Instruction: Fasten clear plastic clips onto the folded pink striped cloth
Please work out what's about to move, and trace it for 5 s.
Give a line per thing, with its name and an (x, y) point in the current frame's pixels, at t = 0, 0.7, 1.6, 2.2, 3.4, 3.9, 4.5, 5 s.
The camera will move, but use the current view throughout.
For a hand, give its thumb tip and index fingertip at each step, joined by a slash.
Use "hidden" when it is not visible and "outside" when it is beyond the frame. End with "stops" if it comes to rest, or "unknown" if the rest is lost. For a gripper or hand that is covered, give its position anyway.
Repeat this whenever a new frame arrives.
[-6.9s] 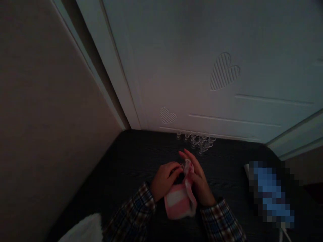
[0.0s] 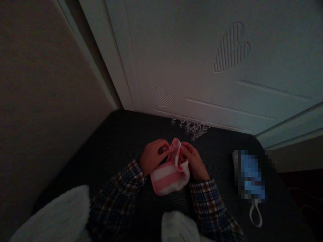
pink and white striped cloth: (171, 173) (171, 169) (169, 167) (170, 167) (169, 168) (171, 167) (171, 167) (173, 165)
small clear stemmed glass: (171, 149) (173, 146) (172, 145) (173, 145) (173, 144) (176, 144) (175, 146) (174, 141)
left hand: (173, 150)/(171, 149) (173, 150)/(171, 149) (171, 147)/(168, 149) (171, 147)/(170, 153) (171, 146)/(169, 148) (174, 151)/(173, 143) (174, 150)/(173, 147) (170, 145)/(170, 145)
right hand: (183, 147)/(179, 145) (183, 145)/(179, 139) (180, 147)/(179, 144) (179, 146)/(178, 146) (180, 145)/(179, 146) (185, 144)/(183, 144) (186, 144)/(183, 145) (221, 138)/(213, 132)

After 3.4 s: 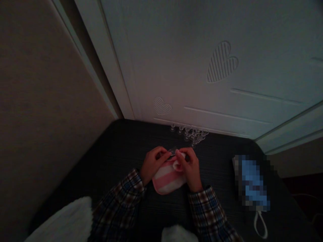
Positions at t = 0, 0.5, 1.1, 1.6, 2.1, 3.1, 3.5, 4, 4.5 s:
small clear stemmed glass: (173, 151) (175, 152) (174, 154) (173, 149) (171, 143) stops
cluster of small clear glasses: (192, 134) (192, 134) (192, 134) (192, 134) (190, 133) (188, 133) (189, 133) (187, 132) (186, 132)
left hand: (170, 154)/(169, 156) (173, 159)/(173, 151) (174, 157)/(172, 155) (170, 153)/(170, 153) (166, 149)/(166, 148) stops
right hand: (180, 153)/(179, 154) (185, 151)/(183, 152) (185, 151)/(182, 152) (220, 144)/(212, 138) (213, 133)/(207, 126) (211, 136)/(210, 131) (194, 147)/(198, 133) (191, 144)/(196, 132) (191, 144)/(195, 133)

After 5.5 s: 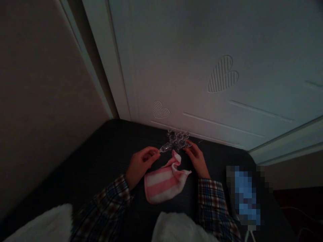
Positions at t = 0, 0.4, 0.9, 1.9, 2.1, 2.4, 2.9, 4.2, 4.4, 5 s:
right hand: (188, 149)/(187, 141) (189, 149)/(190, 140) (194, 147)/(197, 139) (193, 151)/(187, 145) (193, 152)/(187, 145) (193, 152)/(187, 146) (192, 152)/(185, 146) (189, 155)/(179, 151) (190, 155)/(180, 149) (187, 155)/(177, 149)

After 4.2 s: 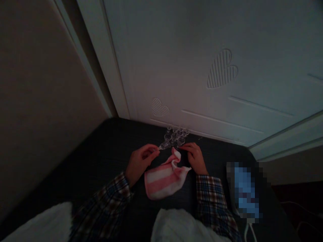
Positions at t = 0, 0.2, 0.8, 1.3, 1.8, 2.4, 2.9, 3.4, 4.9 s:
pink and white striped cloth: (166, 178) (166, 178) (166, 178) (166, 178) (166, 178) (166, 178) (166, 178) (165, 178) (162, 169)
small clear stemmed glass: (165, 145) (164, 145) (166, 145) (165, 145) (164, 145) (165, 145) (163, 146) (164, 150) (161, 154)
left hand: (159, 153)/(159, 150) (159, 153)/(158, 151) (159, 153)/(159, 151) (159, 152)/(159, 150) (159, 153)/(158, 151) (159, 154)/(158, 152) (158, 153)/(156, 153) (158, 152)/(158, 154) (163, 160)/(163, 153)
right hand: (189, 152)/(179, 148) (189, 152)/(179, 146) (187, 152)/(176, 146) (191, 151)/(181, 145) (190, 151)/(182, 142) (192, 150)/(187, 137) (191, 150)/(186, 137) (181, 151)/(177, 152) (173, 151)/(172, 152)

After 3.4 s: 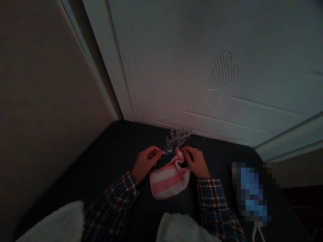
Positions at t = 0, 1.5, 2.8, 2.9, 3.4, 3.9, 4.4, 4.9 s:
pink and white striped cloth: (170, 178) (167, 169) (156, 191) (156, 194) (151, 200) (148, 223) outside outside
small clear stemmed glass: (169, 150) (166, 155) (169, 180) (168, 183) (163, 184) (162, 194) (161, 195) (160, 195)
left hand: (162, 153)/(162, 154) (167, 160)/(168, 153) (165, 191)/(165, 180) (165, 193)/(165, 180) (155, 191)/(158, 180) (159, 201)/(157, 188) (157, 206)/(156, 189) (152, 205)/(153, 190)
right hand: (185, 151)/(181, 153) (178, 151)/(176, 152) (176, 185)/(174, 180) (176, 187)/(174, 182) (170, 192)/(167, 186) (173, 197)/(170, 187) (173, 208)/(169, 196) (170, 220)/(169, 204)

